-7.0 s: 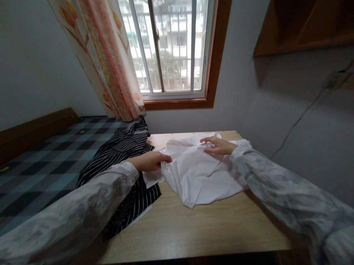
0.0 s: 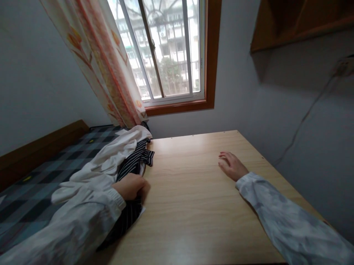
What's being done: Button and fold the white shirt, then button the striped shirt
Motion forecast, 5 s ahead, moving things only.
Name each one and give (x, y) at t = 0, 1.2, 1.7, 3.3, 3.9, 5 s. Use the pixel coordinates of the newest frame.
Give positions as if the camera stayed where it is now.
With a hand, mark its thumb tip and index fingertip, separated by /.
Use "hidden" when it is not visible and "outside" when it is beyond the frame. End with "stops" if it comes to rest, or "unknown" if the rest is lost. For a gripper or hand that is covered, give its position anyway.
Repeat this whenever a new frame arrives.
white button-up shirt: (83, 184) (83, 184) (83, 184) (108, 167) (171, 166) (205, 175)
right hand: (220, 162)/(219, 158) (200, 167)/(201, 155) (200, 167)/(201, 155) (200, 167)/(200, 157) (201, 163)/(202, 153) (224, 150)/(226, 146)

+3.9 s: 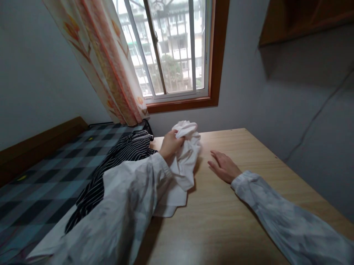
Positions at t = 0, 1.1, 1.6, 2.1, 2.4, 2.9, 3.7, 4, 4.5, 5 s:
white button-up shirt: (180, 166) (215, 175) (218, 178) (215, 175) (214, 177) (210, 180) (208, 184) (208, 188) (210, 187) (203, 181)
left hand: (186, 138)/(183, 137) (182, 176)/(174, 177) (189, 166)/(184, 162) (148, 153)/(147, 152) (174, 162)/(182, 154) (174, 176)/(176, 177) (196, 164)/(192, 161) (192, 172)/(190, 173) (201, 150)/(195, 147) (189, 144)/(189, 149)
right hand: (209, 162)/(209, 152) (234, 148)/(235, 145) (218, 161)/(224, 162) (265, 143)/(271, 145) (240, 150)/(243, 147) (235, 158)/(236, 161) (212, 168)/(210, 155) (221, 181)/(216, 164) (209, 152)/(210, 150) (199, 140)/(203, 138)

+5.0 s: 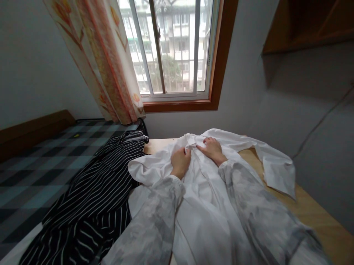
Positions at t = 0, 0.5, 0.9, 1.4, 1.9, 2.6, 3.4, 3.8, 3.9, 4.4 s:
white button-up shirt: (204, 193) (205, 196) (209, 202) (208, 203) (205, 203) stops
left hand: (188, 150)/(188, 155) (188, 149)/(189, 158) (202, 168)/(196, 172) (201, 160)/(208, 155) (199, 164)/(201, 156) (196, 155)/(196, 157) (197, 156)/(199, 156) (198, 154)/(198, 158) stops
right hand: (199, 146)/(203, 143) (208, 154)/(209, 155) (219, 167)/(221, 170) (208, 157)/(207, 152) (206, 156)/(203, 154) (205, 155)/(206, 156) (199, 155)/(198, 153) stops

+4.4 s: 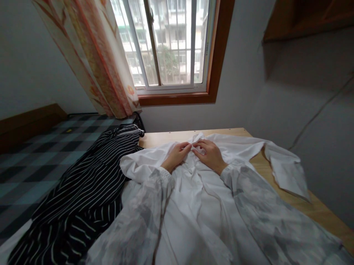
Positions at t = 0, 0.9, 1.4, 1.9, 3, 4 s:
left hand: (194, 146)/(193, 151) (193, 148)/(192, 152) (194, 149)/(193, 151) (194, 148)/(193, 152) (186, 138)/(186, 141) (190, 145)/(188, 148)
right hand: (193, 150)/(193, 147) (194, 150)/(195, 149) (194, 152)/(196, 153) (194, 152)/(194, 152) (193, 151)/(194, 148) (197, 152)/(199, 145)

